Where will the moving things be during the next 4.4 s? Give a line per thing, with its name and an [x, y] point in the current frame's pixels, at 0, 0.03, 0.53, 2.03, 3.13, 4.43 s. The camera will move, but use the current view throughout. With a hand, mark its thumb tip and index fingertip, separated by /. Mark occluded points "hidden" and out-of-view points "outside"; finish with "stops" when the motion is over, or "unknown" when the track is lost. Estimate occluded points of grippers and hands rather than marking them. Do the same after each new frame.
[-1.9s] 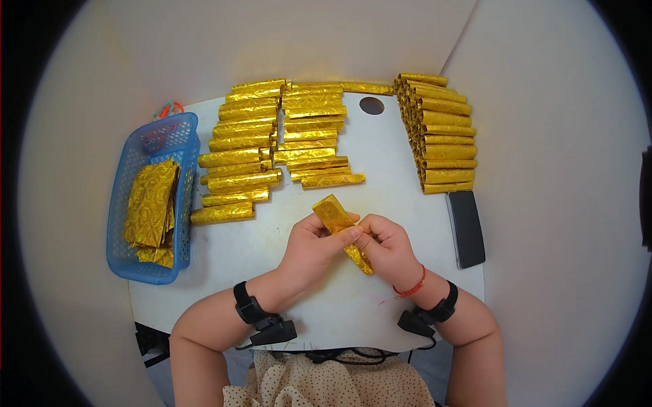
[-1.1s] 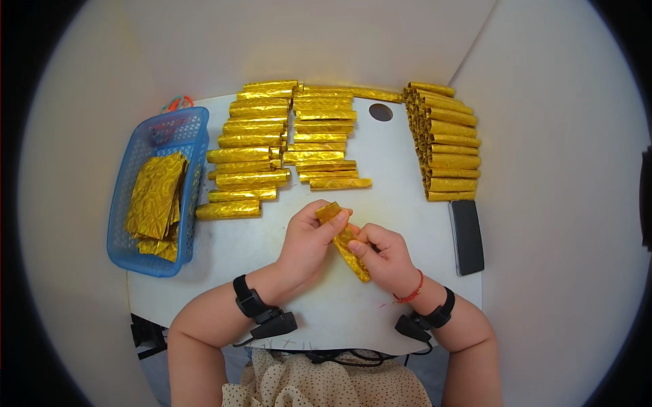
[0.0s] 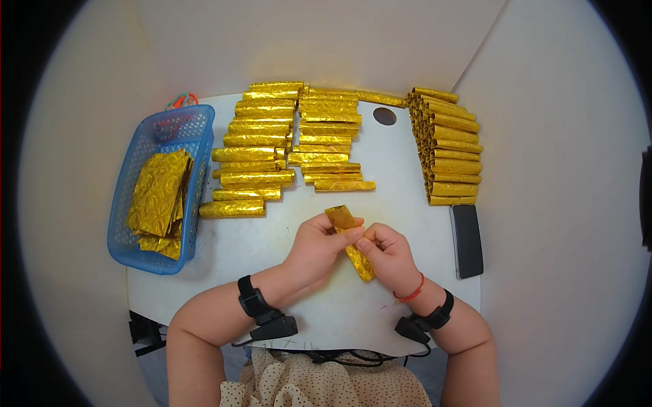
folded gold foil paper: [351, 242] [349, 242] [347, 240] [347, 242] [362, 240] [366, 250]
left hand: [358, 227]/[359, 215] [357, 227]/[358, 215] [353, 224]/[353, 215] [351, 216]/[350, 218] [339, 206]/[349, 195] [344, 219]/[351, 208]
right hand: [356, 240]/[360, 247] [355, 240]/[359, 247] [353, 238]/[360, 248] [352, 248]/[359, 253] [371, 238]/[365, 244] [365, 245]/[368, 265]

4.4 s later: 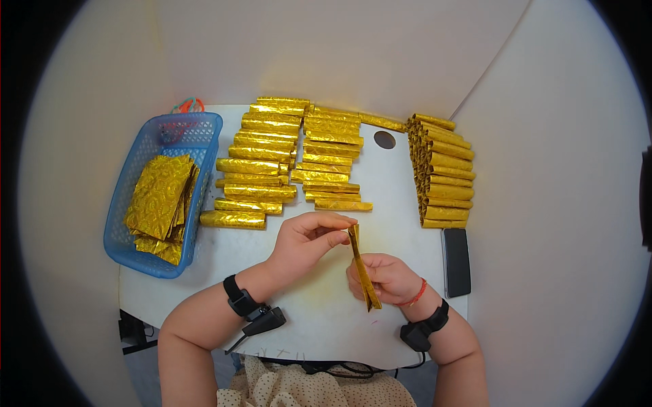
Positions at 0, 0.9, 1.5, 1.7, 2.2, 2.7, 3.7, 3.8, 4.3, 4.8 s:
folded gold foil paper: [362, 268] [359, 283] [357, 293] [356, 295] [356, 298] [358, 297] [366, 242] [362, 226] [373, 246] [362, 258]
left hand: [342, 237]/[349, 227] [341, 243]/[339, 247] [344, 257]/[339, 260] [343, 257]/[338, 260] [347, 261]/[345, 261] [348, 263]/[344, 263] [333, 235]/[330, 232] [330, 235]/[325, 233] [357, 294]/[356, 292] [343, 249]/[352, 241]
right hand: [360, 262]/[362, 282] [366, 251]/[360, 256] [355, 262]/[353, 257] [352, 264]/[351, 259] [351, 263]/[349, 258] [353, 263]/[349, 256] [392, 222]/[392, 220] [413, 216]/[411, 218] [384, 227]/[383, 223] [367, 259]/[364, 254]

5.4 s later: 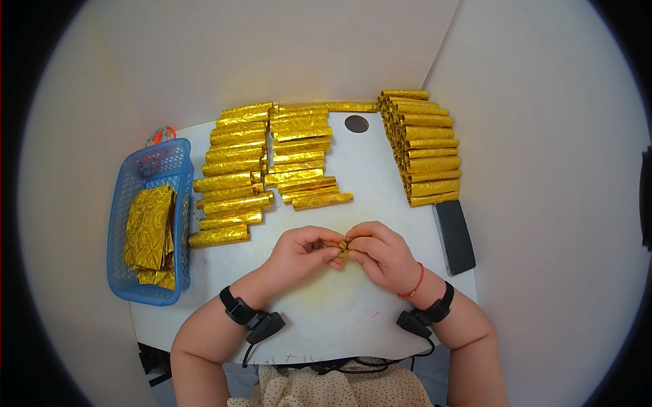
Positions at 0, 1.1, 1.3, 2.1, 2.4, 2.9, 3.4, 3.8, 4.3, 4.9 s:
left hand: [336, 252]/[344, 244] [336, 251]/[340, 249] [336, 248]/[339, 247] [341, 243]/[349, 237] [343, 243]/[350, 236] [347, 245]/[352, 240] [345, 242]/[351, 238] [342, 237]/[349, 234] stops
right hand: [353, 254]/[351, 246] [353, 252]/[351, 246] [350, 251]/[348, 247] [358, 242]/[354, 237] stops

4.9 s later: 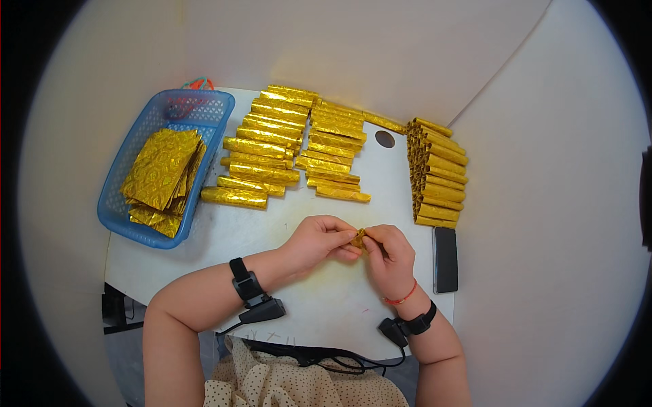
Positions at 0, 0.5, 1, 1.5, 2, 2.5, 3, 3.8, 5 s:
folded gold foil paper: [359, 241] [356, 243] [355, 245] [368, 224] [361, 218] [360, 218] [360, 221] [357, 223] [354, 225]
left hand: [351, 231]/[357, 235] [351, 233]/[357, 235] [351, 237]/[354, 238] [329, 214]/[335, 207] [323, 208]/[330, 204] [324, 211]/[332, 206] [325, 213]/[334, 206] [335, 213]/[338, 210] [332, 212]/[339, 203]
right hand: [367, 239]/[368, 231] [366, 240]/[365, 232] [364, 244]/[360, 233] [414, 213]/[414, 215] [407, 213]/[403, 221] [396, 218]/[398, 219] [394, 216]/[386, 209] [385, 221]/[375, 216] [379, 223]/[374, 216]

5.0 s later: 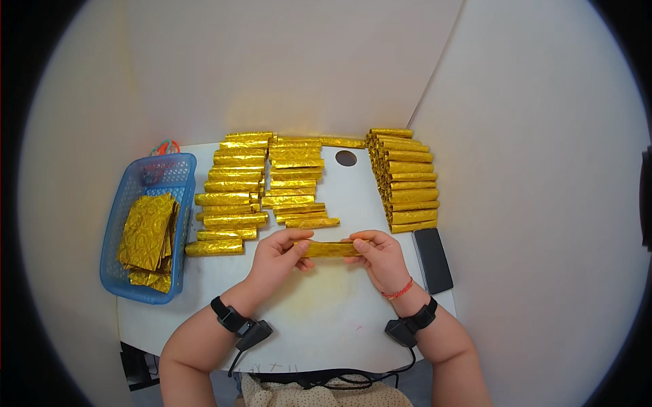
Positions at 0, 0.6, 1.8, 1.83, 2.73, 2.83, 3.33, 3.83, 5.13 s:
folded gold foil paper: [331, 249] [333, 254] [328, 243] [330, 243] [326, 233] [326, 233] [326, 235] [322, 242] [325, 241]
left hand: [306, 242]/[312, 231] [315, 252]/[318, 249] [302, 241]/[311, 237] [303, 241]/[310, 237] [302, 249]/[293, 228] [300, 244]/[287, 227] [300, 237]/[307, 238] [305, 241]/[314, 244] [312, 244]/[318, 242]
right hand: [356, 241]/[349, 236] [353, 246]/[347, 241] [355, 241]/[347, 235] [355, 240]/[347, 234] [356, 237]/[358, 230] [356, 238]/[357, 231] [350, 240]/[345, 236] [344, 244]/[334, 246] [341, 246]/[333, 241]

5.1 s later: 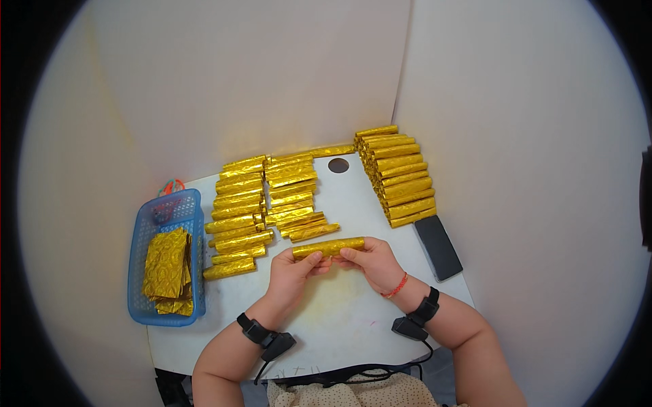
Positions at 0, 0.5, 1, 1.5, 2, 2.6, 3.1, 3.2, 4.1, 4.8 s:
left hand: [316, 252]/[321, 249] [318, 251]/[323, 250] [313, 252]/[319, 249] [309, 248]/[315, 244] [310, 248]/[318, 246] [303, 245]/[319, 264] [304, 246]/[309, 253] [302, 244]/[305, 246] [303, 243]/[309, 247] [317, 250]/[320, 248]
right hand: [343, 250]/[336, 246] [347, 245]/[338, 244] [347, 246]/[339, 243] [352, 243]/[345, 238] [356, 237]/[351, 236] [359, 236]/[353, 236] [360, 234]/[354, 235] [360, 235]/[354, 235] [356, 237]/[351, 236] [349, 244]/[352, 238]

